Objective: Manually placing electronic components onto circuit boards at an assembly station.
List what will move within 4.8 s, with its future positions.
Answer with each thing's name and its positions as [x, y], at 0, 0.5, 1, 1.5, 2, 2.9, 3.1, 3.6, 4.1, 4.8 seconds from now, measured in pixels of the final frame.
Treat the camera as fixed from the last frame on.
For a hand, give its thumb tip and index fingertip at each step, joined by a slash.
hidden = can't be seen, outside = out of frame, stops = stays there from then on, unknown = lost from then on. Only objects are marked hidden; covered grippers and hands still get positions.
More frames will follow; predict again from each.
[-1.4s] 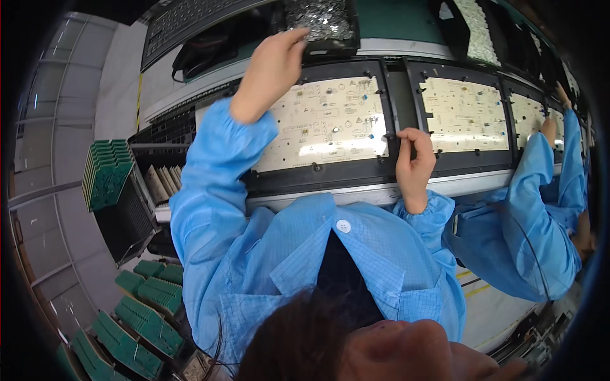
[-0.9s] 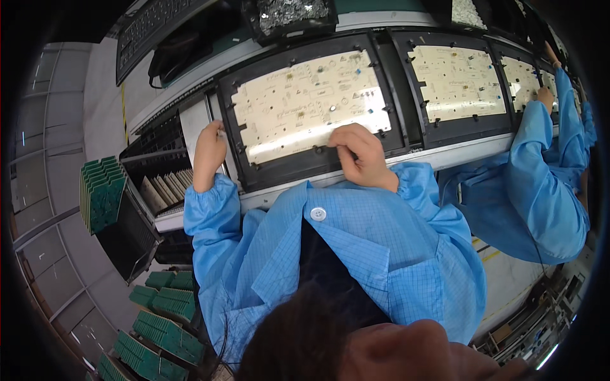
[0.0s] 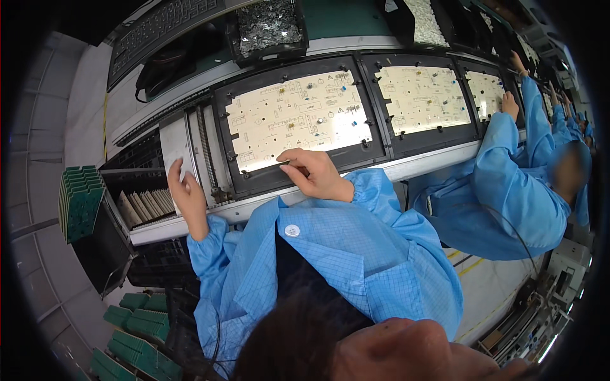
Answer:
cream circuit board in black carrier: [295, 119] [283, 122] stops
small white plastic connector: hidden hidden hidden [352, 61] [316, 92] [302, 95] [302, 95] hidden hidden hidden
left hand: [190, 173]/[184, 159] [192, 204]/[179, 195] [195, 204]/[185, 194] [197, 204]/[189, 194] [199, 205]/[192, 194] stops
right hand: [287, 170]/[283, 160] [434, 30]/[435, 24] [430, 20]/[432, 20] [359, 60]/[353, 56] [320, 92]/[312, 87] [317, 96]/[303, 92] [317, 100]/[301, 93] [397, 55]/[393, 40] [416, 47]/[416, 37] [409, 44]/[409, 39]

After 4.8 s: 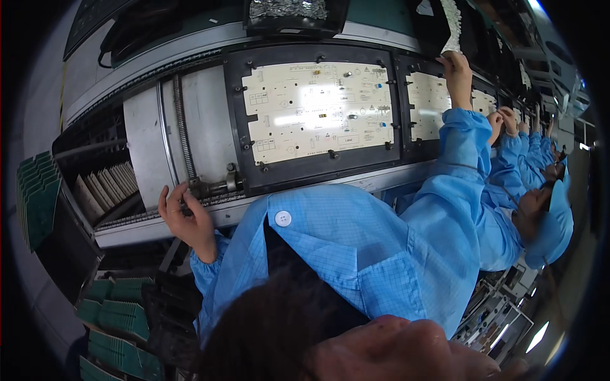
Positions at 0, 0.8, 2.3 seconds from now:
left hand: [185, 196]/[185, 185] [186, 193]/[186, 186] [212, 354]/[209, 364]
right hand: [444, 57]/[446, 53] [358, 128]/[358, 117] [246, 160]/[247, 152]

